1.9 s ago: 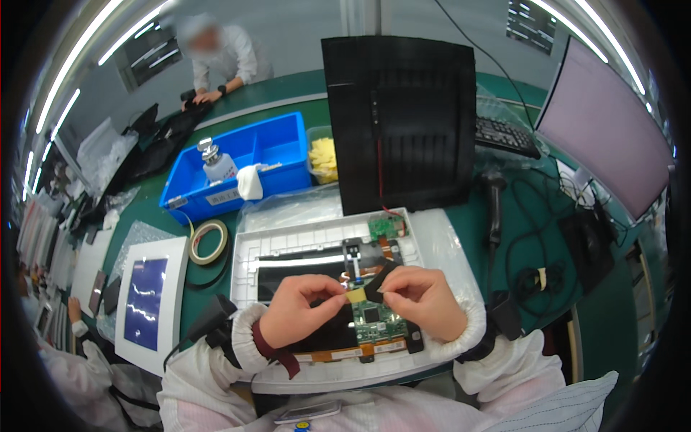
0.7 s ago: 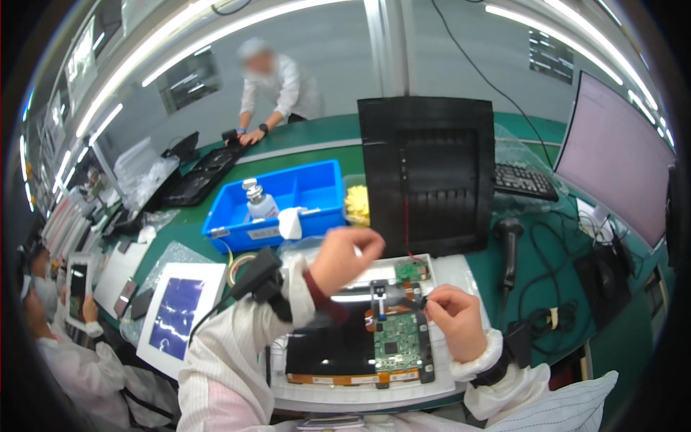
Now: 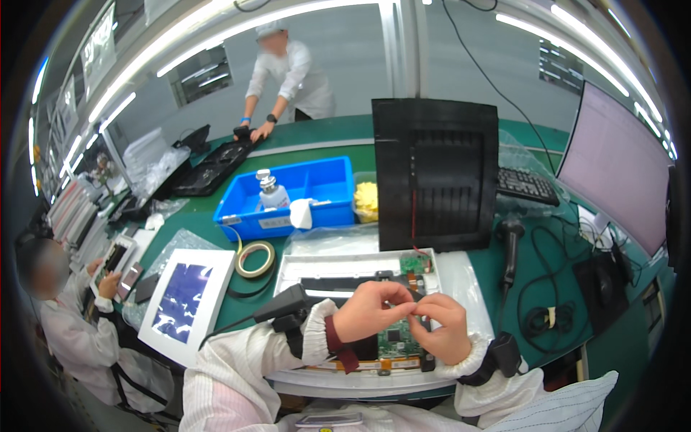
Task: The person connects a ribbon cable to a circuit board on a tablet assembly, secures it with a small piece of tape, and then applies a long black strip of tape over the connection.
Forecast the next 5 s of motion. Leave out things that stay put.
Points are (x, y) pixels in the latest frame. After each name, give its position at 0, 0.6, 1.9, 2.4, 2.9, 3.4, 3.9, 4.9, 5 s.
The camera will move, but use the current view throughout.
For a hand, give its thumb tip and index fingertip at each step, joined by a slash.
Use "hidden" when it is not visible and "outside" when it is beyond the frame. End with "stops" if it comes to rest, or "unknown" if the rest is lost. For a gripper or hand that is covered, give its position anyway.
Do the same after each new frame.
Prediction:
black tape strip: (416, 307) (408, 310) (396, 328) (396, 320) (399, 326) (399, 336) (402, 343) (397, 356) (397, 356)
left hand: (412, 309)/(410, 307) (388, 317)/(391, 312) (380, 331)/(380, 324) (377, 322)/(381, 314) (375, 326)/(376, 322) (376, 336)/(378, 327) (378, 347)/(377, 344) (376, 356)/(375, 355) (376, 356)/(375, 355)
right hand: (410, 320)/(414, 313) (418, 320)/(428, 315) (413, 338)/(419, 333) (416, 328)/(423, 321) (421, 329)/(423, 327) (422, 334)/(425, 329) (424, 345)/(432, 340) (414, 354)/(423, 353) (414, 354)/(423, 353)

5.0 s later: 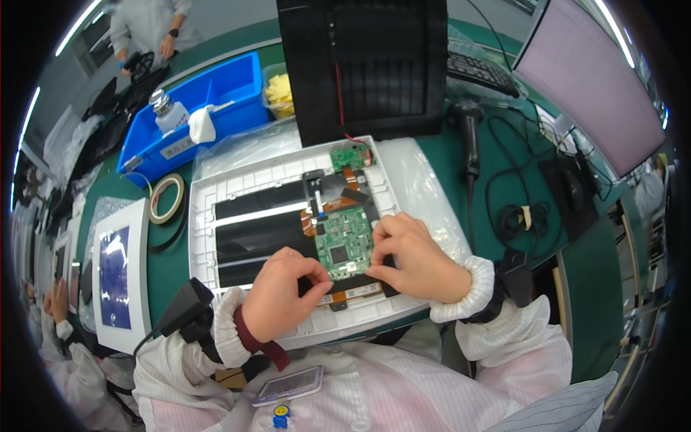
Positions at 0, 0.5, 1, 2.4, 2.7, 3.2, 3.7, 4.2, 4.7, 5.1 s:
left hand: (325, 287)/(323, 286) (325, 286)/(322, 285) (327, 286)/(324, 283) (325, 287)/(323, 286) (324, 289)/(322, 286) (326, 289)/(324, 288) (315, 287)/(312, 279) (329, 322)/(337, 292) (343, 321)/(351, 282) (332, 327)/(334, 292)

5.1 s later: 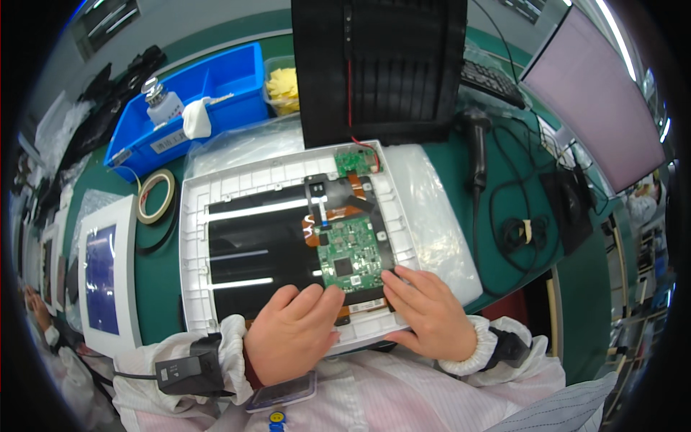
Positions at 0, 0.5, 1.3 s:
left hand: (333, 338)/(337, 303) (333, 351)/(343, 307) (204, 119)/(188, 121)
right hand: (386, 338)/(390, 292) (362, 354)/(363, 307) (415, 193)/(412, 183)

